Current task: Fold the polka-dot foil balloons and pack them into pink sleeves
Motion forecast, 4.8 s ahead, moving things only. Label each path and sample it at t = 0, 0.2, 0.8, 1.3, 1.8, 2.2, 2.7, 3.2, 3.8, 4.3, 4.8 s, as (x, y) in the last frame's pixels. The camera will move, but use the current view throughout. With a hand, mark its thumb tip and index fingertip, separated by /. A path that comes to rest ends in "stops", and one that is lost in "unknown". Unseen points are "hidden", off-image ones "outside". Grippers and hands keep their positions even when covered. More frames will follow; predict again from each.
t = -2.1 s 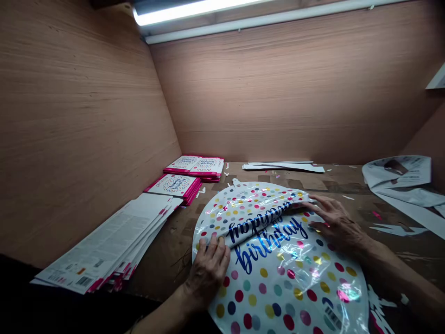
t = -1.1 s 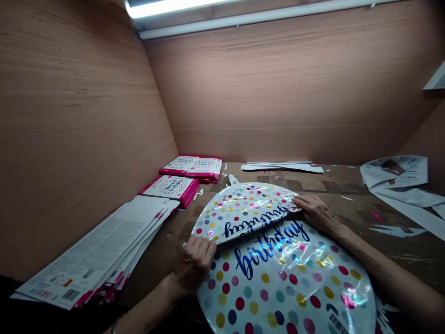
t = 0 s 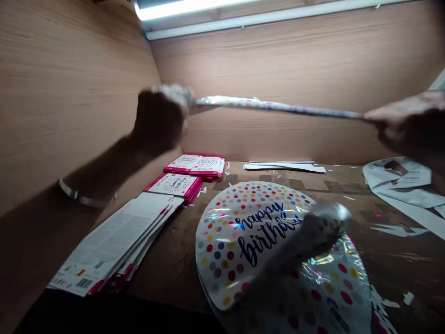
polka-dot foil balloon: (268, 106) (275, 206) (278, 252) (265, 274) (250, 250) (259, 250) (256, 219) (268, 249) (269, 262) (253, 239) (250, 243)
left hand: (186, 113)/(180, 111) (207, 233)/(210, 229) (266, 326)/(257, 267) outside/(314, 311) (283, 312)/(273, 305) (294, 321)/(289, 306) (231, 260)/(231, 253) (257, 294)/(260, 247) outside/(279, 281) (230, 250)/(228, 255) (220, 235)/(220, 234)
right hand: (382, 123)/(386, 140) (378, 238)/(354, 231) (410, 315)/(389, 295) (256, 253)/(261, 258) (211, 254)/(206, 249) (216, 234)/(218, 234) (294, 250)/(276, 250) outside/(251, 328) (263, 212)/(258, 201) (273, 199)/(266, 191) (258, 266)/(243, 259)

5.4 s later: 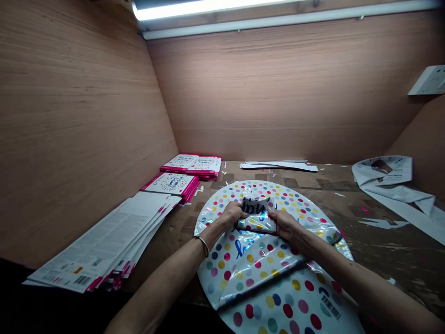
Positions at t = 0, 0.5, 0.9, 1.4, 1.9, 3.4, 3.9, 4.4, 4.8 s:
polka-dot foil balloon: (257, 216) (259, 215) (255, 224) (263, 239) (272, 246) hidden (306, 240) stops
pink and white card sleeve: (101, 239) (101, 239) (101, 239) (101, 239) (108, 240) (237, 257) stops
left hand: (249, 208)/(247, 210) (247, 199)/(237, 196) (247, 201)/(246, 204) (261, 231)/(260, 228) (165, 251)/(154, 224) (291, 278)/(280, 264) (288, 274)/(281, 265) (287, 272)/(284, 264) (289, 273)/(287, 261)
right hand: (264, 208)/(265, 213) (263, 208)/(267, 213) (260, 212)/(266, 220) (269, 234)/(262, 223) (276, 236)/(287, 241) unknown

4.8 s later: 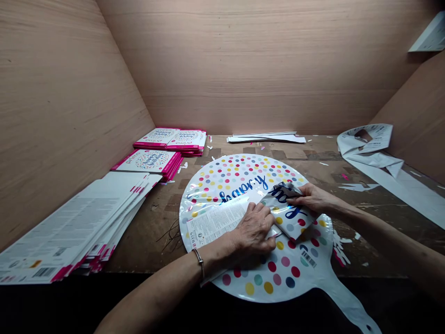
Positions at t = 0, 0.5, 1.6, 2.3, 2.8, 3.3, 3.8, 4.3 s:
polka-dot foil balloon: (289, 211) (286, 206) (280, 205) (276, 228) hidden hidden hidden hidden
pink and white card sleeve: (224, 231) (224, 231) (230, 232) (230, 231) (230, 237) (223, 236) (230, 241) (230, 235)
left hand: (273, 238)/(271, 228) (273, 240)/(269, 229) (284, 249)/(277, 242) (269, 270)/(265, 255) (221, 240)/(217, 211) (220, 240)/(218, 212) (259, 247)/(249, 214) (265, 248)/(252, 214)
right hand: (284, 204)/(294, 205) (282, 201)/(289, 202) (279, 201)/(289, 208) (275, 237)/(260, 228) (254, 246)/(239, 243) unknown

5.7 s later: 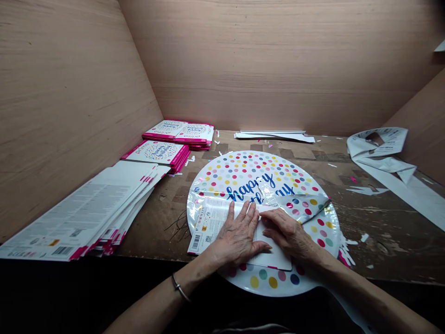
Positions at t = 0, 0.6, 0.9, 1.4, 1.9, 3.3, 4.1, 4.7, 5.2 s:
left hand: (271, 247)/(260, 213) (271, 249)/(260, 213) (271, 249)/(260, 212) (271, 254)/(260, 214) (270, 258)/(262, 215) (274, 269)/(262, 215) (273, 268)/(261, 215) stops
right hand: (268, 229)/(260, 219) (269, 228)/(267, 225) (267, 218)/(267, 222) (290, 250)/(288, 252) (272, 223)/(266, 221) (277, 229)/(272, 228) (281, 234)/(279, 237) (271, 228)/(270, 233) (274, 226)/(269, 224)

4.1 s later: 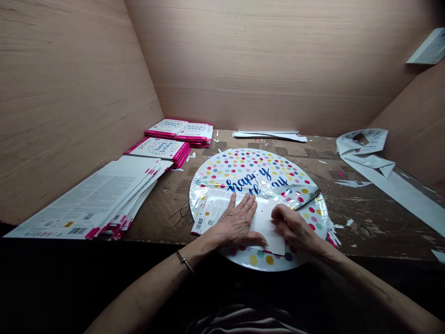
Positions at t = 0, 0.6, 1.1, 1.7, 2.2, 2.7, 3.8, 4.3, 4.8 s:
left hand: (268, 246)/(258, 203) (268, 245)/(259, 202) (267, 244)/(259, 203) (268, 249)/(261, 204) (269, 249)/(261, 204) (268, 248)/(261, 204) (265, 249)/(259, 206) (265, 254)/(260, 206) (248, 239)/(261, 229)
right hand: (276, 218)/(273, 220) (267, 215)/(266, 218) (269, 211)/(265, 210) (272, 222)/(267, 224) (271, 216)/(269, 218) (268, 203)/(264, 204) (273, 237)/(268, 239) (282, 190)/(284, 197) (307, 316)/(290, 300)

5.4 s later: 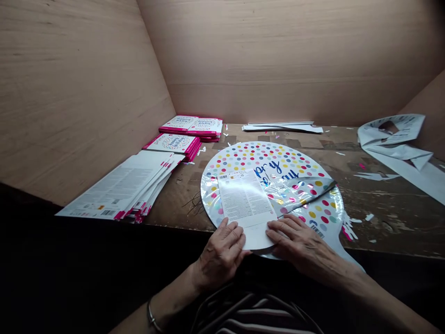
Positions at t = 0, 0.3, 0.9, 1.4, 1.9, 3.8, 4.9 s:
pink and white card sleeve: (246, 208) (246, 200) (243, 216) (260, 211) (255, 232) (170, 137) (170, 137)
left hand: (248, 251)/(249, 240) (238, 228)/(240, 232) (239, 259)/(248, 246) (267, 172)/(273, 188) (258, 172)/(255, 177) unknown
right hand: (277, 245)/(267, 239) (272, 223)/(272, 227) (277, 252)/(257, 243) (294, 174)/(272, 168) (287, 184)/(263, 177) (301, 196)/(292, 181) (325, 187)/(324, 188)

